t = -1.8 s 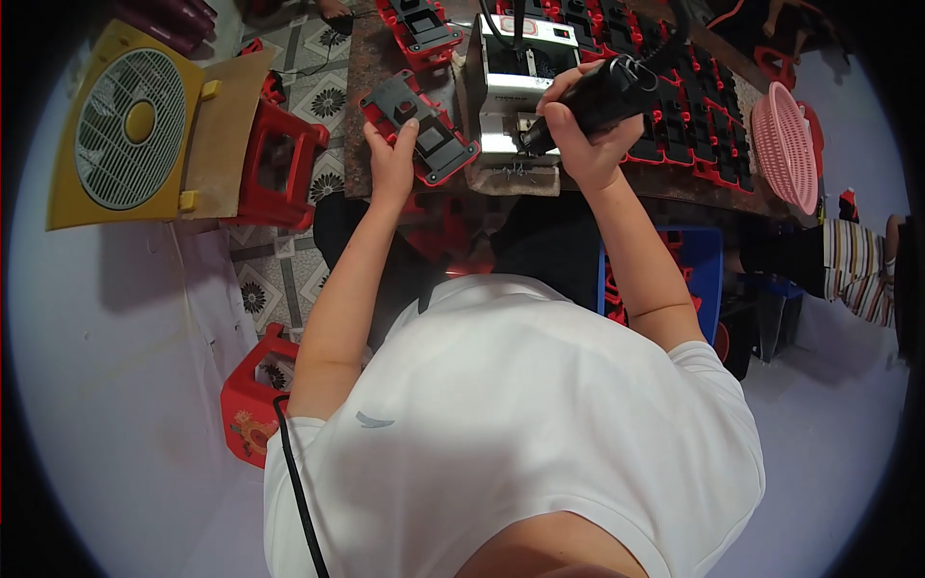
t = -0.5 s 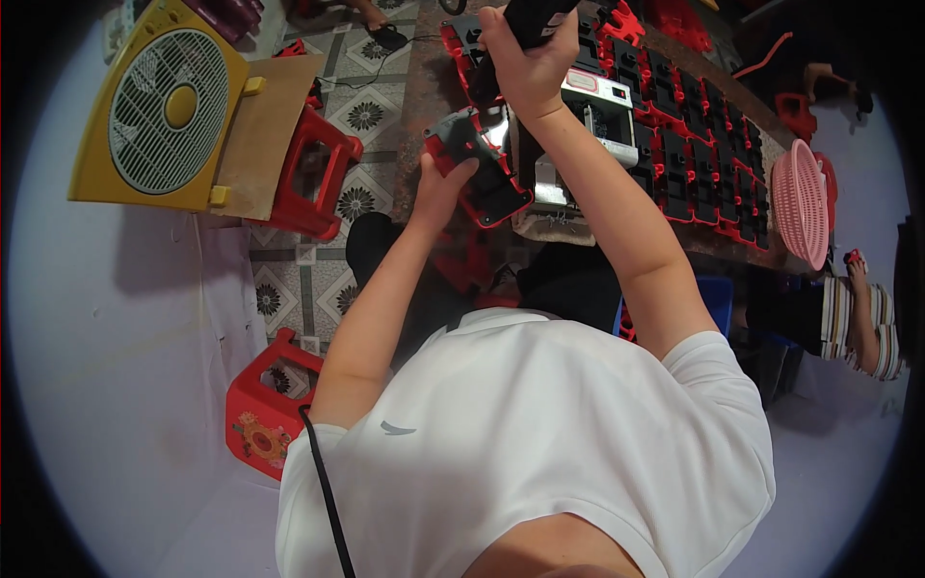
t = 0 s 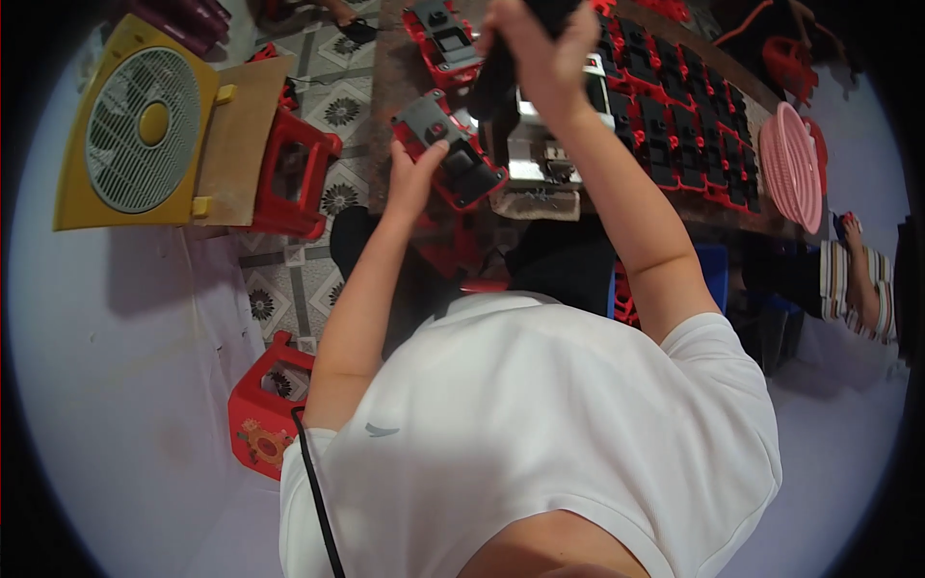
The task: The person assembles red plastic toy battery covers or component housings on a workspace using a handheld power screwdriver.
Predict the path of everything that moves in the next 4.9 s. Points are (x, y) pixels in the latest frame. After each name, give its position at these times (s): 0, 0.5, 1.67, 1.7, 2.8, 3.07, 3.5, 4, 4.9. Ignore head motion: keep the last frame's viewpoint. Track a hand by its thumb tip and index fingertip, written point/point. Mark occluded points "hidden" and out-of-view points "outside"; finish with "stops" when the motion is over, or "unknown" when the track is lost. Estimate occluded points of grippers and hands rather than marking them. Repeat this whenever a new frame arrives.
black power screwdriver: (517, 51) (628, 132) (381, 27) (382, 24) (627, 171) (575, 173) (562, 184) (736, 224) (733, 249)
red and black plastic housing: (449, 149) (448, 148) (453, 156) (454, 155) (414, 123) (388, 65) (748, 359) hidden hidden
red and black plastic housing: (442, 39) (442, 39) hidden hidden (424, 51) outside (795, 338) hidden hidden
left hand: (442, 142)/(420, 125) (440, 141)/(419, 126) (448, 142)/(425, 131) (448, 142)/(424, 132) (406, 112)/(412, 70) (401, 80)/outside (723, 353)/(772, 329) outside outside
right hand: outside (587, 124)/(610, 98) (328, 39)/(369, 1) (328, 44)/(372, 1) (594, 187)/(621, 148) (549, 197)/(569, 160) (540, 200)/(559, 169) (758, 229)/(741, 190) (744, 257)/(732, 216)

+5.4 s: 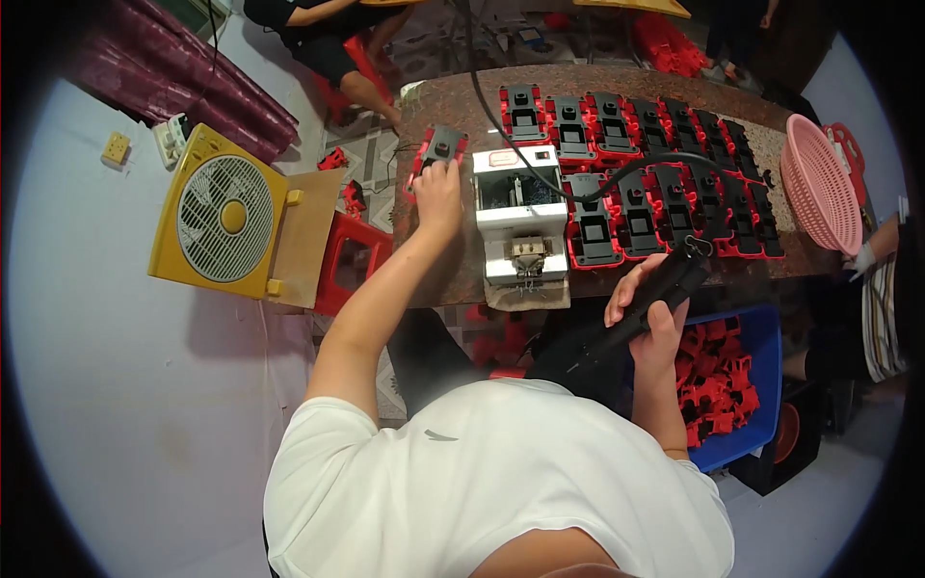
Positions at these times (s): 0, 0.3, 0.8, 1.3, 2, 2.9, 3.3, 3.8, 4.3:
black power screwdriver: (647, 303) (660, 318) (653, 298) (653, 294) (644, 314) (588, 246) (561, 229) (497, 221) (472, 220)
red and black plastic housing: (522, 113) (522, 113) (522, 113) (524, 116) (398, 58) (424, 247) (427, 253) (437, 257) (435, 258)
left hand: (453, 183)/(453, 160) (451, 155)/(429, 129) (433, 170)/(437, 174) (530, 117)/(498, 113) (399, 60)/(387, 49) (467, 283)/(465, 253) (428, 248)/(391, 225) (436, 251)/(404, 228) (438, 252)/(402, 227)
right hand: (658, 305)/(647, 259) (657, 322)/(655, 276) (658, 299)/(653, 260) (648, 300)/(649, 260) (642, 311)/(641, 269) (563, 243)/(583, 202) (530, 226)/(552, 194) (485, 193)/(498, 175) (438, 241)/(455, 187)

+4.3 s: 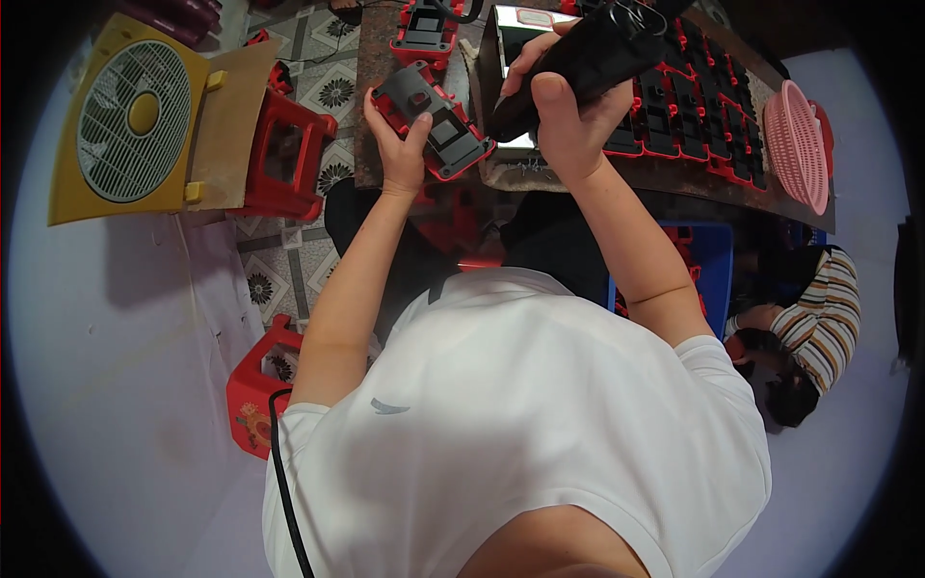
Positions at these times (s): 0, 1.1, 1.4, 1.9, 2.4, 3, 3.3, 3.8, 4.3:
black power screwdriver: (581, 65) (619, 95) (572, 85) (465, 71) (623, 90) (554, 41) outside outside (591, 37)
red and black plastic housing: (431, 120) (436, 119) (425, 118) (411, 104) (432, 120) stops
left hand: (428, 114)/(377, 85) (430, 112)/(383, 81) (427, 111)/(379, 82) (428, 115)/(373, 85) (427, 114)/(380, 83) (428, 114)/(402, 91) stops
right hand: (532, 79)/(549, 20) (592, 80)/(605, 51) (537, 79)/(548, 37) (389, 147)/(416, 60) (578, 81)/(608, 45) outside outside outside (563, 14)/outside

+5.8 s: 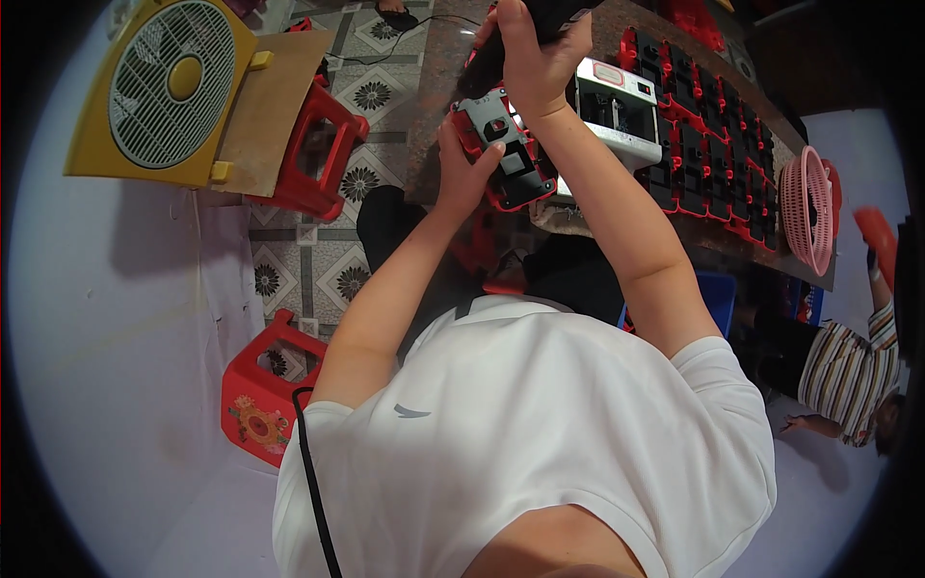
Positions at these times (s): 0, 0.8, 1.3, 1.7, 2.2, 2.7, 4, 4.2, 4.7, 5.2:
black power screwdriver: (520, 32) (724, 170) (678, 143) (584, 63) (506, 15) (505, 9) (711, 159) (722, 157) (690, 140) (655, 139)
red and black plastic housing: (498, 52) (498, 52) (498, 52) (498, 52) hidden hidden (507, 155) (499, 106) (435, 148) (456, 152)
red and black plastic housing: (502, 149) (507, 151) (509, 150) (507, 152) (501, 148) (505, 151) hidden hidden (545, 91) (545, 91)
left hand: (500, 146)/(470, 112) (490, 141)/(468, 116) (489, 138)/(467, 112) (495, 141)/(471, 114) (500, 144)/(469, 107) (500, 145)/(466, 106) (449, 179)/(450, 120) (432, 108)/(450, 78) (403, 154)/(397, 134) (462, 159)/(417, 149)
right hand: outside (704, 160)/(718, 138) (681, 109)/(681, 101) (606, 7)/(605, 13) outside (452, 19)/outside (714, 127)/(716, 117) (686, 131)/(709, 130) (641, 127)/(675, 114) (670, 75)/(675, 76)

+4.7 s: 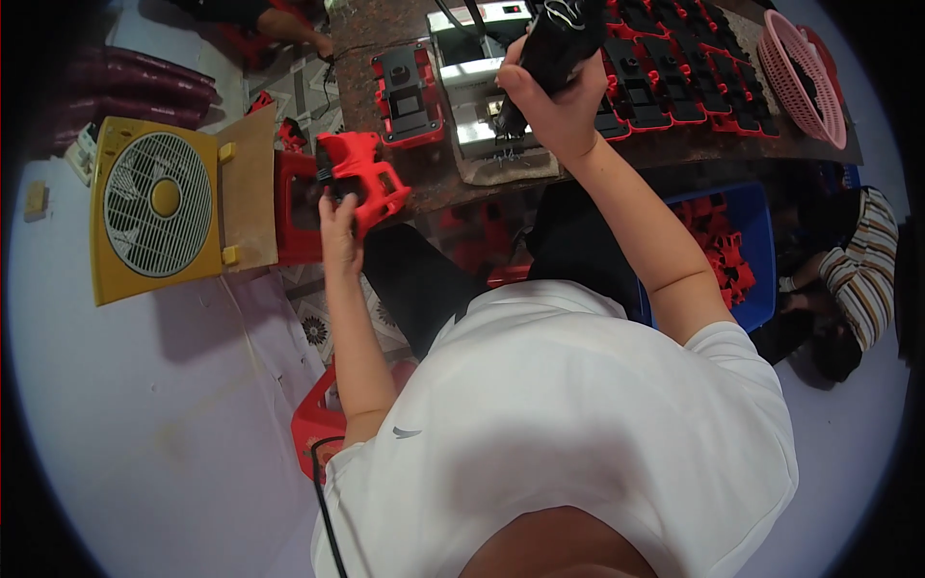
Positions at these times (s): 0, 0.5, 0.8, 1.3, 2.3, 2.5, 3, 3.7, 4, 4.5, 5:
black power screwdriver: (556, 51) (504, 75) (532, 66) (487, 88) outside (518, 19) (538, 73) (469, 96) (452, 93) (453, 80) (503, 68)
red and black plastic housing: (361, 179) (376, 175) (388, 167) (389, 170) (403, 168) stops
left hand: (344, 193)/(340, 176) (392, 176)/(360, 182) (398, 171)/(355, 175) (380, 150)/(360, 146) (392, 157)/(362, 156) (391, 150)/(364, 151) (390, 144)/(366, 145) (400, 146)/(370, 141) stops
right hand: (489, 71)/(524, 35) (464, 5)/outside (502, 51)/(533, 41) (447, 9)/(463, 14) outside outside (487, 75)/(525, 45) (439, 62)/(446, 54) (408, 85)/(436, 65) (425, 56)/(440, 21) (454, 43)/(479, 23)

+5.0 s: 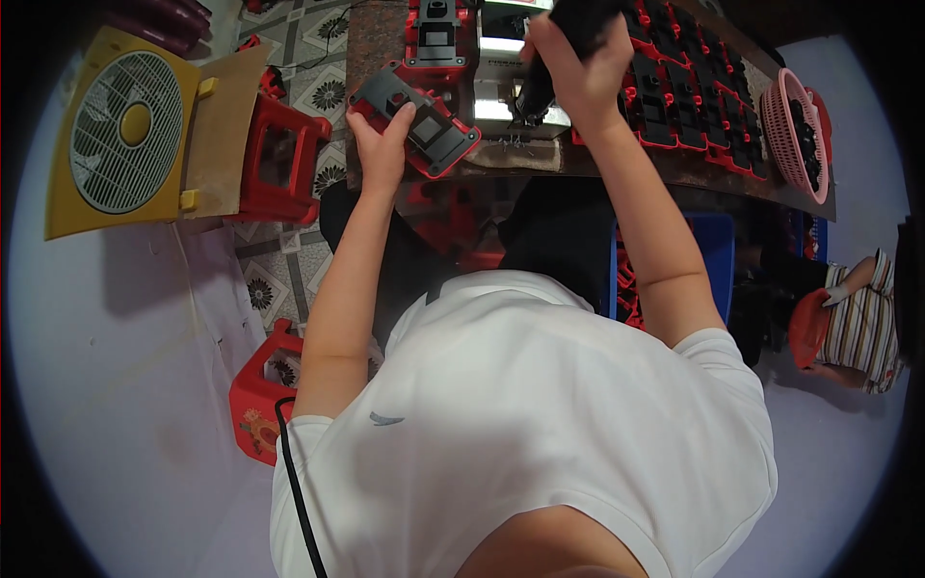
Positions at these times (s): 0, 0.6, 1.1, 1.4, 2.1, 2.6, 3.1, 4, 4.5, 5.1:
black power screwdriver: (564, 51) (567, 38) (573, 53) (548, 61) (531, 81) (457, 73) (563, 54) (440, 4) (386, 6) outside
red and black plastic housing: (413, 121) (412, 122) (412, 124) (414, 120) (411, 122) (395, 113) (411, 123) (411, 128) stops
left hand: (409, 108)/(375, 94) (413, 105)/(376, 92) (407, 108)/(374, 94) (410, 106)/(375, 93) (410, 105)/(374, 93) (411, 104)/(376, 95) (407, 107)/(371, 96) (407, 111)/(379, 93) (413, 112)/(378, 94) (407, 115)/(349, 88)
right hand: (527, 12)/(552, 3) (551, 18)/(557, 4) (532, 34)/(565, 17) outside (536, 24)/(530, 14) (374, 147)/(402, 54) (510, 42)/(527, 6) outside outside outside

